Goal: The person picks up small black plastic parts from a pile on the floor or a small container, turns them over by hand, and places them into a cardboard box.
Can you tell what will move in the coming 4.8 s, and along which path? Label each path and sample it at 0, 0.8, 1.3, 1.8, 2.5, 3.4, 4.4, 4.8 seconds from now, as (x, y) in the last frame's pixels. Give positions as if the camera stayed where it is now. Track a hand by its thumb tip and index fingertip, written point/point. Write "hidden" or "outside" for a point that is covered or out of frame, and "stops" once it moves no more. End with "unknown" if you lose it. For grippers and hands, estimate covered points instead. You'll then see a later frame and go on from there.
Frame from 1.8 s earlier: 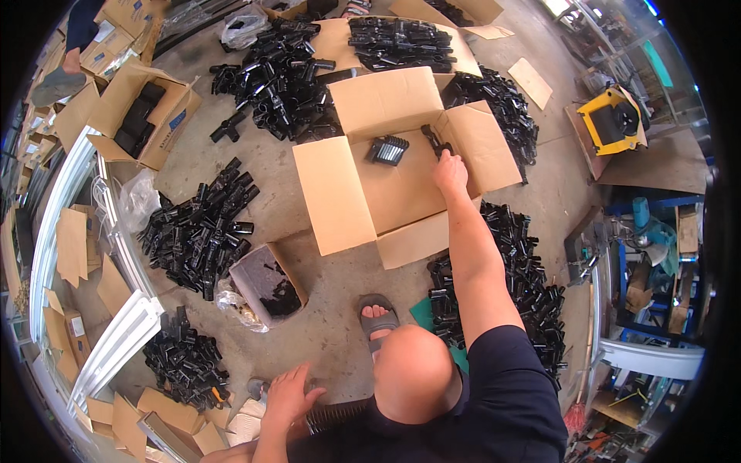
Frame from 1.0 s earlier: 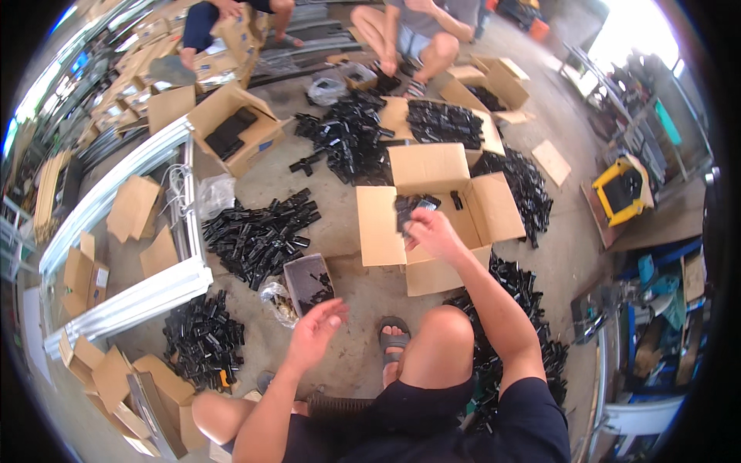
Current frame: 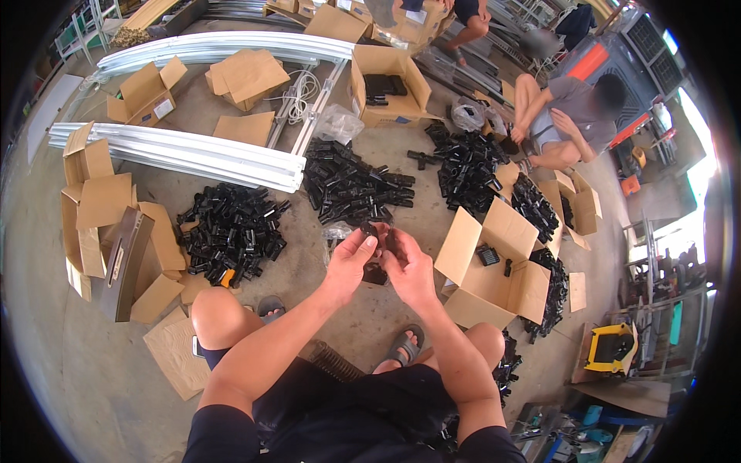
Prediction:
black pipe joint clamp: (373, 236) (398, 243) (402, 251) (407, 255) (384, 239) (366, 240) (379, 249) (379, 252)
left hand: (374, 239)/(384, 228) (393, 258)/(396, 240) (396, 269)/(401, 247) (396, 275)/(401, 251) (372, 253)/(357, 217) (356, 257)/(352, 216) (364, 264)/(372, 223) (365, 267)/(379, 226)
right hand: (388, 254)/(392, 230) (406, 256)/(415, 226) (408, 263)/(411, 240) (416, 254)/(417, 240) (407, 232)/(400, 229) (364, 271)/(364, 261) (404, 244)/(403, 236) (387, 253)/(387, 247)

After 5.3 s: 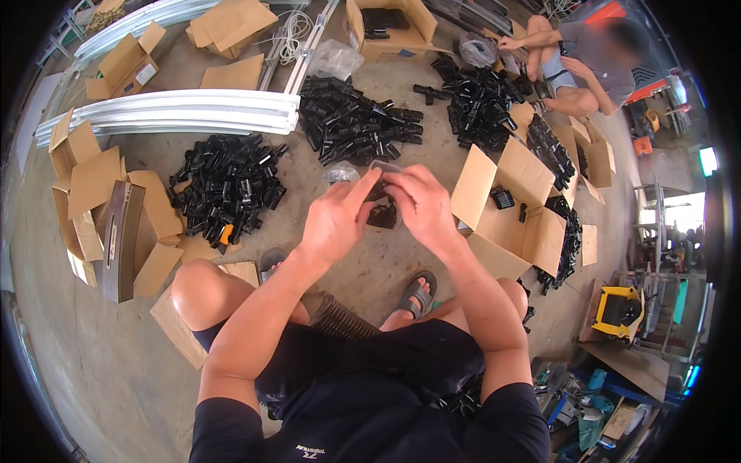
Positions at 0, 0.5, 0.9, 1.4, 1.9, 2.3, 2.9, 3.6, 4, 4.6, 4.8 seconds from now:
black pipe joint clamp: (380, 183) (325, 145) (300, 142) (332, 155) (372, 169) (383, 178) (391, 177) stops
left hand: (366, 205)/(374, 166) (321, 166)/(318, 149) (300, 162)/(298, 146) (329, 169)/(326, 154) (365, 180)/(363, 167) (374, 185)/(373, 173) (381, 186)/(382, 172) (386, 190)/(387, 177) stops
right hand: (394, 190)/(392, 178) (375, 186)/(377, 184) (338, 201)/(339, 198) (323, 200)/(327, 194) (416, 177)/(414, 172) (410, 184)/(408, 177) (403, 183)/(406, 175) (406, 183)/(409, 184) stops

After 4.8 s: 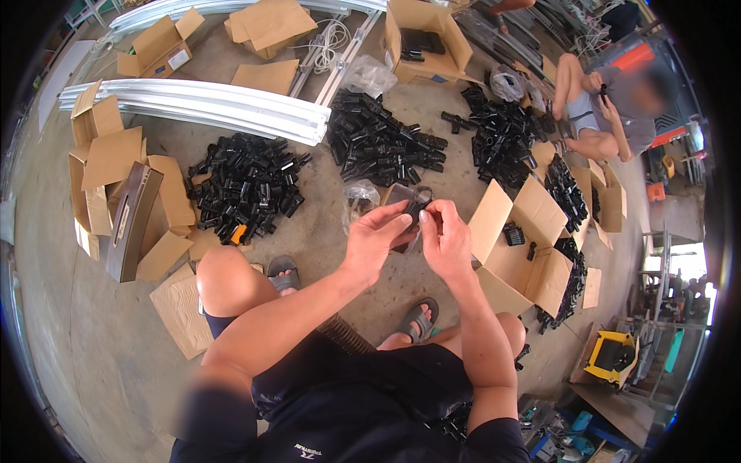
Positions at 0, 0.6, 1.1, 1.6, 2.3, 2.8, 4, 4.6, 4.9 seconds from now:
black pipe joint clamp: (417, 205) (416, 211) (415, 208) (412, 207) (414, 206) (323, 177) hidden hidden hidden
left hand: (406, 219)/(408, 205) (404, 221)/(407, 209) (403, 219)/(405, 207) (401, 218)/(405, 205) (402, 219)/(405, 206) (324, 195)/(320, 186) (404, 280)/(405, 274) (392, 281)/(390, 274) (399, 286)/(399, 279)
right hand: (425, 211)/(431, 215) (421, 214)/(431, 217) (423, 213)/(432, 217) (422, 212)/(430, 215) (422, 212)/(429, 219) (416, 216)/(431, 228) (512, 250)/(528, 247) (504, 247)/(529, 236) (505, 256)/(532, 248)

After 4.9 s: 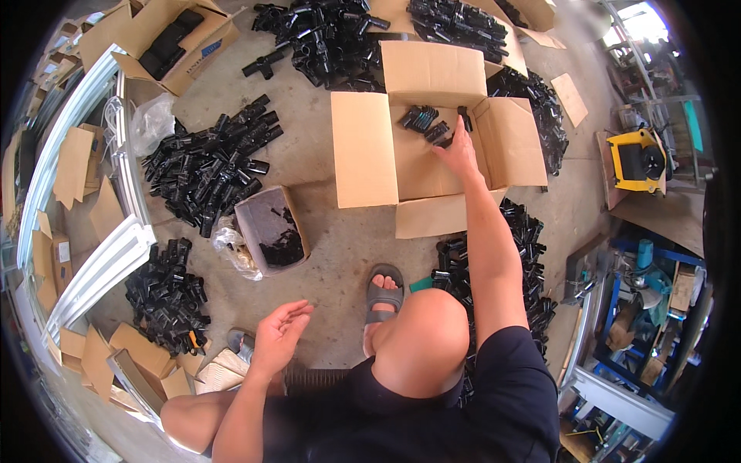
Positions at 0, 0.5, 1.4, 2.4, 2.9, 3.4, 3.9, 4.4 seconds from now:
black pipe joint clamp: (441, 134) (298, 271) (199, 327) (236, 339) (232, 341) (246, 354) (241, 302) (236, 317)
left hand: (305, 318)/(306, 303) (259, 318)/(295, 295) (201, 338)/(194, 313) (234, 346)/(240, 323) (224, 351)/(228, 328) (245, 362)/(258, 339) (234, 325)/(244, 316) (218, 320)/(228, 303)
right hand: (436, 148)/(463, 115) (325, 299)/(275, 204) (219, 343)/(197, 314) outside (193, 382)/(167, 342) (228, 347)/(213, 332) (237, 257)/(227, 251) (232, 288)/(230, 279)

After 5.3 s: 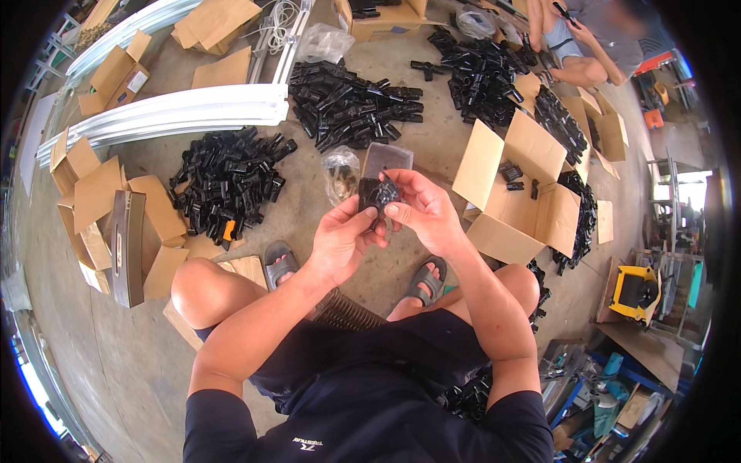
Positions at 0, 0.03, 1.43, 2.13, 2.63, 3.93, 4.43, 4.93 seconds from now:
black pipe joint clamp: (377, 197) (377, 197) (389, 191) (390, 195) (394, 190) (345, 160) (369, 169) (390, 176)
left hand: (370, 210)/(382, 198) (370, 211)/(383, 199) (384, 210)/(387, 183) (382, 214)/(386, 183) (388, 213)/(383, 169) (351, 184)/(317, 147) (362, 190)/(350, 143) (373, 196)/(384, 150)
right hand: (387, 207)/(384, 178) (387, 207)/(384, 179) (386, 209)/(398, 187) (391, 214)/(400, 190) (404, 191)/(403, 170) (380, 193)/(378, 190) (388, 173)/(388, 164) (410, 181)/(407, 172)

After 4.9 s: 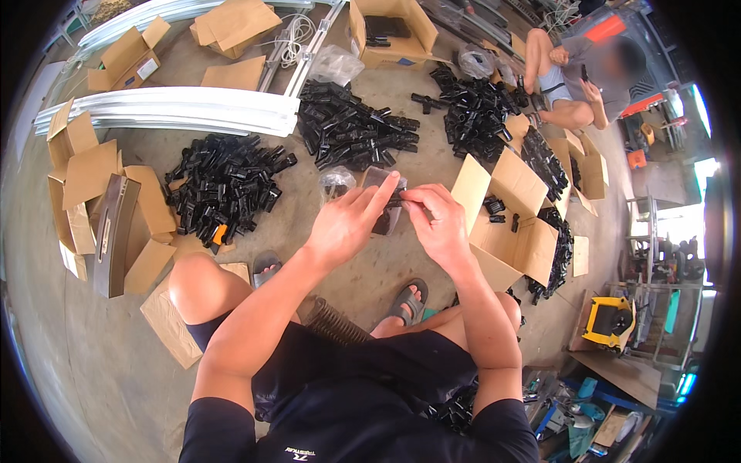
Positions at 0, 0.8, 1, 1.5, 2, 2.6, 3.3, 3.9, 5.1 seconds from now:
black pipe joint clamp: (393, 197) (389, 205) (388, 204) (376, 187) (315, 130) (353, 151) (389, 162) (396, 179) (400, 177)
left hand: (374, 214)/(391, 173) (369, 222)/(388, 184) (369, 221)/(388, 186) (371, 204)/(366, 178) (307, 148)/(308, 137) (345, 166)/(345, 154) (377, 171)/(380, 162) (383, 184)/(387, 173) (389, 188)/(391, 173)
right hand: (410, 203)/(408, 195) (396, 215)/(394, 208) (395, 213)/(395, 210) (422, 181)/(420, 172) (346, 202)/(347, 200) (334, 210)/(334, 201) (422, 178)/(420, 170) (413, 184)/(413, 174) (411, 185)/(415, 178)

